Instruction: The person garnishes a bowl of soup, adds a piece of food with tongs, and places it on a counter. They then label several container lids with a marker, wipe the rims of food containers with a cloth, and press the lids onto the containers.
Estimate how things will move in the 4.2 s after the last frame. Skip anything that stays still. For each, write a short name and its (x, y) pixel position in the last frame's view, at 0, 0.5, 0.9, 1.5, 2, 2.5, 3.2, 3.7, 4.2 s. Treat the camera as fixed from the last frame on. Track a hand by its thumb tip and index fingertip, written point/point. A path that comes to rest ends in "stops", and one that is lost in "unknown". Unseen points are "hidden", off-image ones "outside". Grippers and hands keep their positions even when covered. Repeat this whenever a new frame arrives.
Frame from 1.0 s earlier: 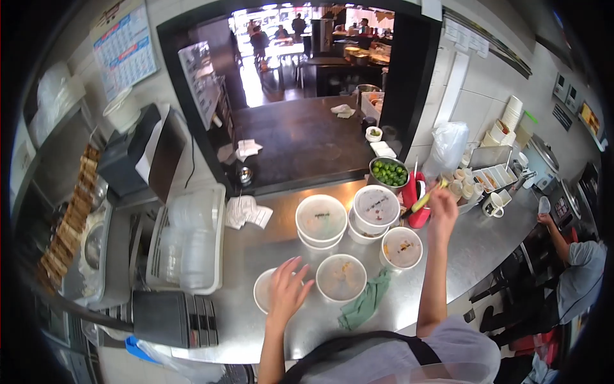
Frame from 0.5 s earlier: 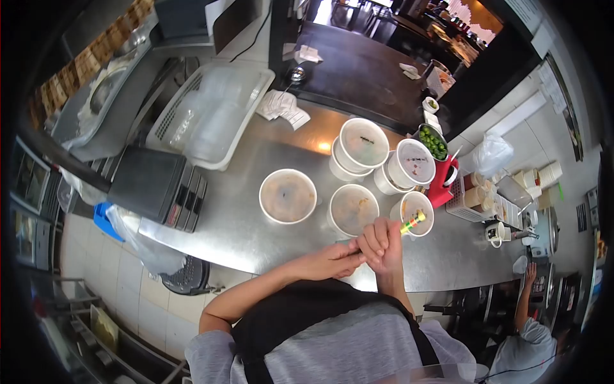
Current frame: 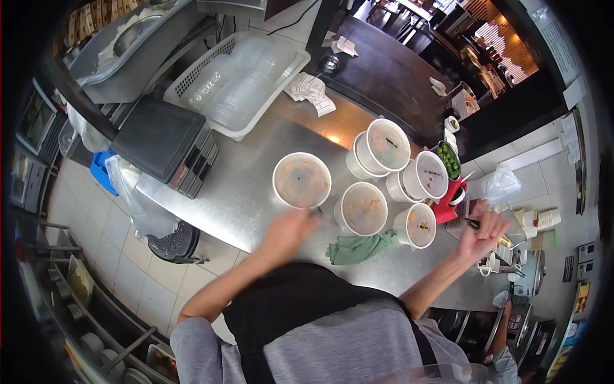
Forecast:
yellow marker pen: (490, 233) (359, 201) (302, 199) (298, 200) (299, 200) (300, 199) (308, 193) stops
black marker cap: (316, 211) (270, 160) (263, 177) stops
left hand: (315, 221)/(308, 219) (278, 171)/(273, 167) (275, 186)/(271, 183) stops
right hand: (511, 225)/(497, 230) (345, 189)/(332, 189) (277, 211)/(291, 212) (277, 210)/(290, 213) (280, 208)/(291, 213) (282, 206)/(293, 210) (287, 201)/(297, 206) stops

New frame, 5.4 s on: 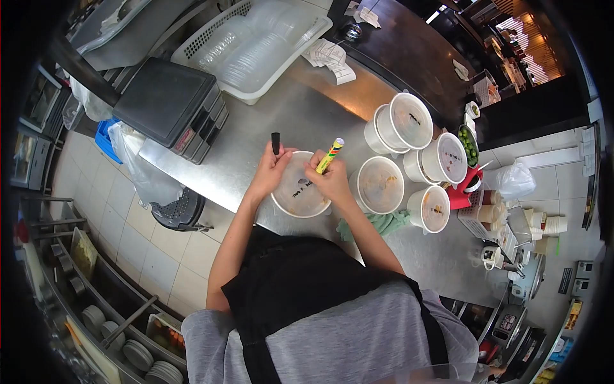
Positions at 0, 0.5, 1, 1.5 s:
yellow marker pen: (327, 159) (418, 170) (411, 186) (398, 186)
black marker cap: (275, 143) (288, 130) (369, 228) (357, 223)
left hand: (289, 153)/(284, 150) (294, 140)/(293, 134) (359, 222)/(364, 218) (355, 216)/(354, 213)
right hand: (307, 166)/(319, 172) (403, 157)/(406, 167) (391, 176)/(396, 184) (377, 182)/(385, 189)

